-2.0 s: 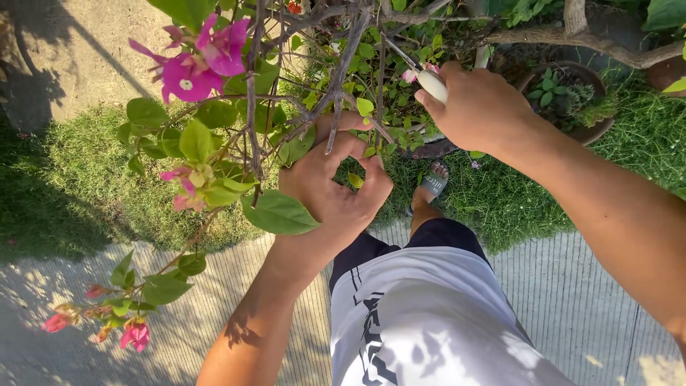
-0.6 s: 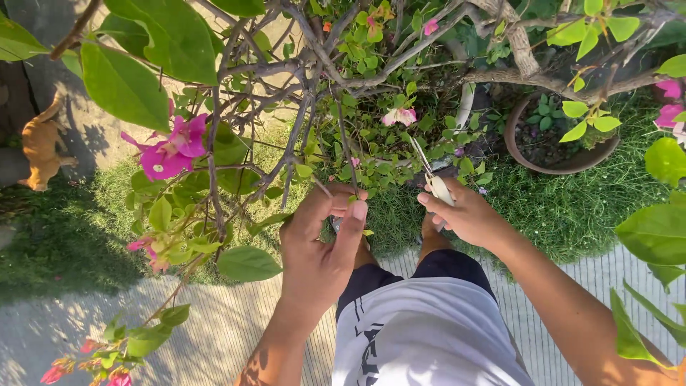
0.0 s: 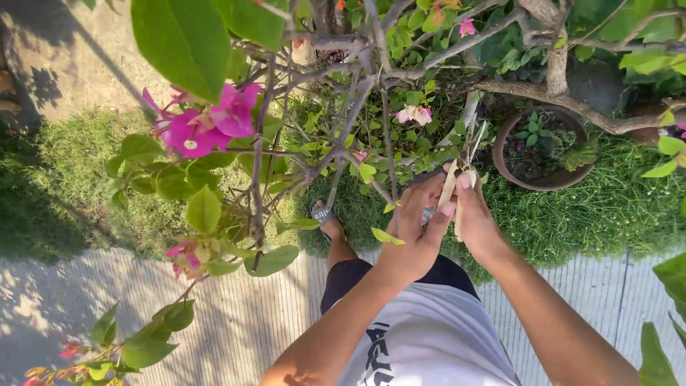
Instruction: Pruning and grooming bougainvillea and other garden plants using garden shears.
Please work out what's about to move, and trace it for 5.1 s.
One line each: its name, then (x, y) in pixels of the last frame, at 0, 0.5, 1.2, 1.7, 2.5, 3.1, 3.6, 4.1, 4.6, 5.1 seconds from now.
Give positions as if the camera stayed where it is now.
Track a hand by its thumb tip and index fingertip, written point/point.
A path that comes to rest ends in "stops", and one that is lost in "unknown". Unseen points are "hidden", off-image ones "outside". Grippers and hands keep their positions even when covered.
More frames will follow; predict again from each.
white-handled garden shears: (463, 178) (444, 160) (397, 128) (397, 120) (395, 107) (424, 198) (456, 211) (498, 259) (432, 341) (498, 348)
left hand: (446, 206)/(442, 181) (431, 194)/(423, 148) (407, 135)/(406, 121) (408, 121)/(410, 116) (408, 134)/(406, 129) (419, 200)/(429, 206) (456, 236)/(444, 201) (480, 311)/(477, 269) (375, 329)/(382, 315) (418, 342)/(425, 327)
right hand: (465, 179)/(445, 172) (437, 161)/(428, 153) (445, 165)/(434, 165) (451, 176)/(437, 177) (455, 183)/(443, 182) (428, 213)/(424, 211) (453, 226)/(437, 229) (479, 254)/(464, 260) (432, 343)/(423, 345) (487, 357)/(469, 350)

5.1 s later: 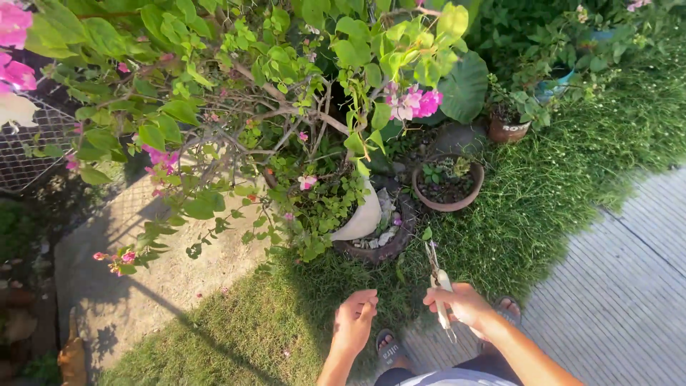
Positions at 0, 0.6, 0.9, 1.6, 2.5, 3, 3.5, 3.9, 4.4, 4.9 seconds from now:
white-handled garden shears: (439, 281) (534, 255) (526, 235) (490, 253) (468, 235) (471, 215) (504, 141) (517, 128) (513, 132) (500, 112)
left hand: (370, 302)/(372, 291) (441, 84)/(439, 27) (440, 112)/(457, 78) (405, 144)/(413, 113) (349, 146)/(339, 119) (408, 158)/(411, 135) (421, 117)/(424, 110) (406, 104)/(404, 117) (439, 87)/(434, 88) (440, 82)/(432, 80)
right hand: (433, 291)/(428, 300) (528, 263)/(522, 275) (524, 242)/(517, 253) (487, 263)/(483, 269) (460, 240)/(458, 250) (468, 226)/(464, 221) (499, 153)/(501, 157) (519, 140)/(514, 147) (518, 145)/(513, 151) (504, 124)/(494, 127)

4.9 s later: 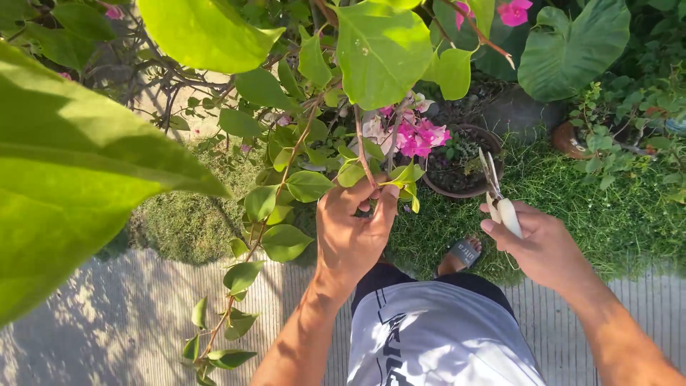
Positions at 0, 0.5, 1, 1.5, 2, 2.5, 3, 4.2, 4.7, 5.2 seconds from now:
white-handled garden shears: (501, 206) (483, 208) (489, 212) (476, 218) (469, 221) (421, 216) (363, 203) (323, 228) (326, 221) (315, 188)
left hand: (392, 188)/(387, 175) (360, 193)/(358, 176) (396, 181)/(395, 168) (350, 199)/(349, 184) (401, 183)/(398, 170) (350, 242)/(348, 226) (337, 241)/(332, 208) (323, 248)/(329, 221) (326, 241)/(327, 222) (315, 200)/(325, 183)
right hand: (486, 227)/(480, 215) (471, 228)/(466, 223) (478, 230)/(472, 220) (465, 238)/(459, 233) (459, 240)/(454, 227) (418, 223)/(418, 209) (378, 213)/(365, 223) (354, 170)/(352, 173) (353, 173)/(352, 175) (384, 172)/(357, 176)

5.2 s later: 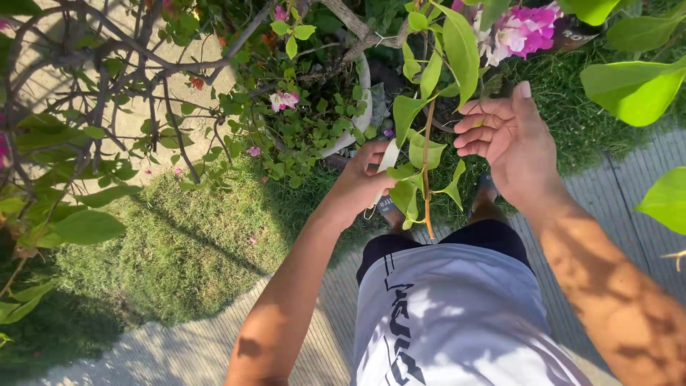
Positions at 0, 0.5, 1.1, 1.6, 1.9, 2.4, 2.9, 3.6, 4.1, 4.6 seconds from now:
white-handled garden shears: (388, 159) (372, 120) (366, 108) (460, 105) (374, 65) hidden hidden (372, 65) (366, 64) (365, 68)
left hand: (399, 172)/(394, 150) (379, 130)/(387, 112) (382, 110)/(388, 111) (416, 138)/(467, 90) (362, 78)/(381, 84) (358, 84)/(374, 90) (323, 126)/(339, 129) (322, 127)/(335, 132) (329, 122)/(339, 128) (332, 114)/(342, 121)
right hand: (518, 88)/(464, 114) (496, 112)/(448, 125) (499, 55)/(460, 77) (498, 41)/(483, 54) (489, 44)/(481, 53) (492, 40)/(485, 53) (493, 42)/(488, 54) (494, 39)/(483, 57) (498, 39)/(493, 53) (501, 44)/(493, 50)

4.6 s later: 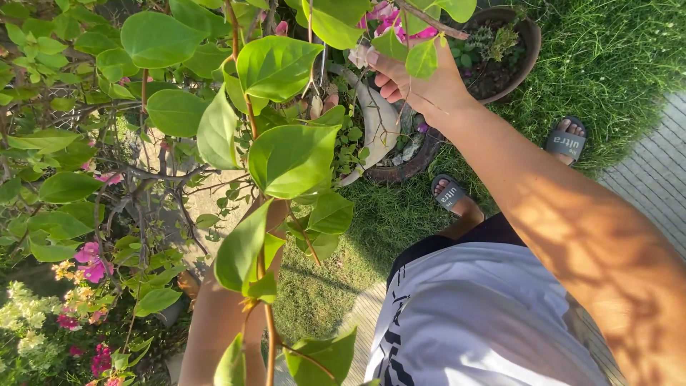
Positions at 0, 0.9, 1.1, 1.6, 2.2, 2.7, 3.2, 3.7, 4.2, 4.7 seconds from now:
white-handled garden shears: (323, 103) (339, 146) (362, 182) (372, 208) (428, 187) (509, 79) (545, 19) (555, 53) (535, 81) (494, 112)
thin dry twig: (388, 75) (401, 106) (396, 104) hidden hidden hidden hidden hidden hidden hidden
left hand: (309, 152)/(324, 152) (354, 145)/(347, 138) (364, 165)/(364, 157) (373, 197)/(385, 196) (428, 163)/(448, 161) (531, 73)/(515, 85) (384, 128)/(393, 118) (370, 17)/outside (385, 27)/outside (478, 111)/(460, 102)
right hand: (369, 54)/(377, 55) (380, 94)/(388, 97) (387, 106)/(394, 96) (452, 165)/(445, 157) (445, 201)/(433, 194) (517, 110)/(506, 109) (535, 47)/(539, 65) (547, 69)/(539, 79) (547, 87)/(516, 89) (479, 95)/(470, 103)

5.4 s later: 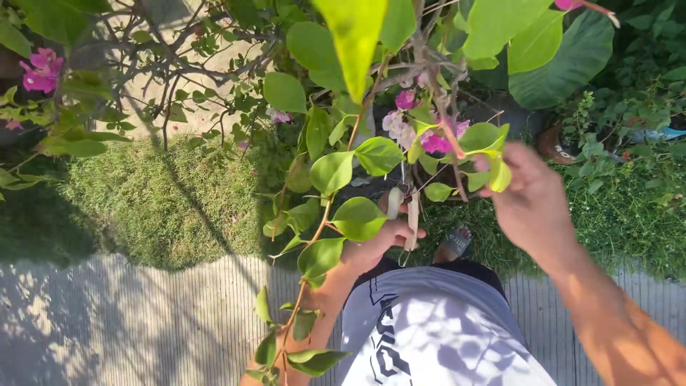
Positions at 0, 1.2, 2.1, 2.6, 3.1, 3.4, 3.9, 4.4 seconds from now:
white-handled garden shears: (405, 202) (395, 118) (408, 118) (409, 116) (407, 119) (409, 117) (397, 114) (396, 109)
left hand: (411, 226)/(411, 202) (404, 141)/(410, 121) (424, 121)/(424, 129) (427, 111)/(431, 123) (420, 120)/(422, 117) (423, 131)/(415, 137) (412, 140)/(412, 139) (401, 114)/(407, 128)
right hand: (479, 178)/(475, 158) (458, 92)/(462, 71) (466, 98)/(472, 79) (465, 91)/(467, 79) (471, 86)/(473, 78) (461, 139)/(448, 134) (390, 121)/(395, 119) (388, 105)/(401, 93)

